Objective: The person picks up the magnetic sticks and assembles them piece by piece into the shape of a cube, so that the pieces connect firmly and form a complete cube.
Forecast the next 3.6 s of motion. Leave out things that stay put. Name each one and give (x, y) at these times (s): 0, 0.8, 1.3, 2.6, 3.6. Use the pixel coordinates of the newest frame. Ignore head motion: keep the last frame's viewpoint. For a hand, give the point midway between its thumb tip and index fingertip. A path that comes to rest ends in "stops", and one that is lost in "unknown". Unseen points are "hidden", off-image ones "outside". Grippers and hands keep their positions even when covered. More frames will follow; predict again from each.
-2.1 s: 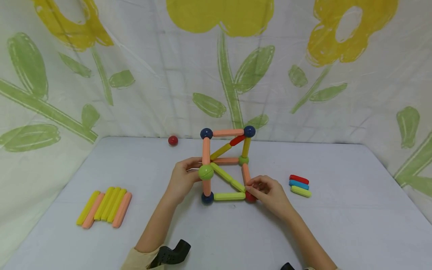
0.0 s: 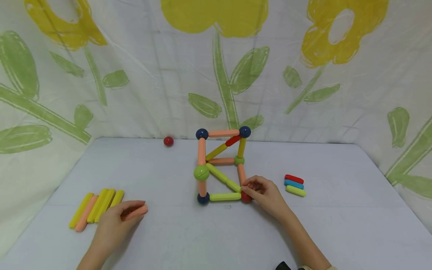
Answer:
long pink magnetic stick: (134, 214) (175, 213) (218, 203) (237, 189) (237, 189)
left hand: (141, 208) (179, 202) (221, 197) (231, 161) unknown

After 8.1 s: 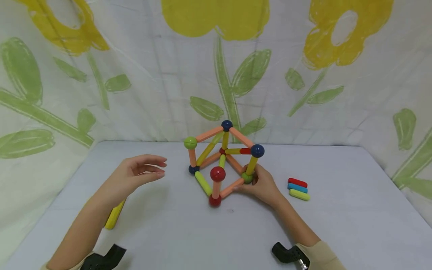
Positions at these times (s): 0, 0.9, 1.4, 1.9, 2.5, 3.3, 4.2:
long yellow magnetic stick: (115, 213) (115, 213) (124, 209) (131, 214) (160, 203) (196, 169) (202, 157)
left hand: (162, 168) (124, 198) (129, 204) (138, 213) (163, 191) (191, 160) (194, 150)

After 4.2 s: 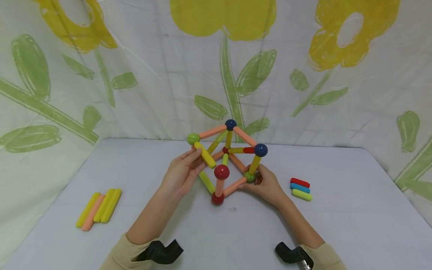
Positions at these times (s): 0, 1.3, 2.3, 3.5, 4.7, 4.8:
long yellow magnetic stick: (88, 210) (88, 210) (89, 207) (109, 194) (186, 194) (188, 194)
short red magnetic stick: (300, 182) (300, 182) (300, 182) (295, 176) (257, 181) (255, 180)
left hand: (198, 148) (156, 171) (87, 199) (112, 188) (192, 193) (194, 193)
right hand: (241, 178) (264, 178) (300, 180) (294, 177) (256, 181) (255, 181)

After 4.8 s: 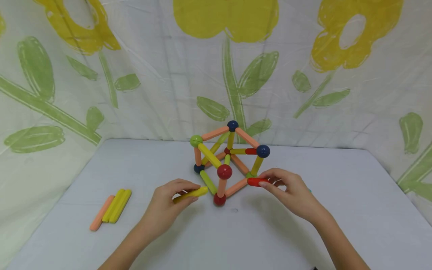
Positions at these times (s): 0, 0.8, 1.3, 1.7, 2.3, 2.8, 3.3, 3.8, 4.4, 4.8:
long yellow magnetic stick: (190, 195) (208, 197) (214, 202) (218, 218) (206, 186) (208, 179) (210, 180) (210, 179) (211, 178) (210, 175)
short red magnetic stick: (258, 181) (242, 194) (241, 195) (235, 194) (197, 158) (194, 156) (199, 157) (202, 158) (202, 157) (202, 153)
left hand: (196, 194) (214, 198) (220, 203) (223, 212) (204, 178) (203, 172) (206, 173) (207, 172) (209, 185) (217, 195)
right hand: (257, 182) (240, 194) (237, 193) (236, 188) (249, 167) (259, 151) stops

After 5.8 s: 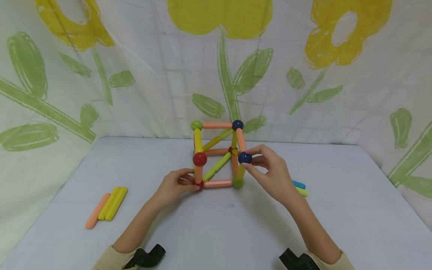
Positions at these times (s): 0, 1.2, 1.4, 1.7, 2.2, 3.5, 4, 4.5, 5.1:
long pink magnetic stick: (98, 211) hidden hidden (101, 205) (100, 204) (209, 155) (215, 155) (223, 162) (222, 162)
left hand: (196, 180) (123, 186) (104, 189) (105, 194) (107, 195) (212, 156) (211, 160) (218, 164) (207, 162)

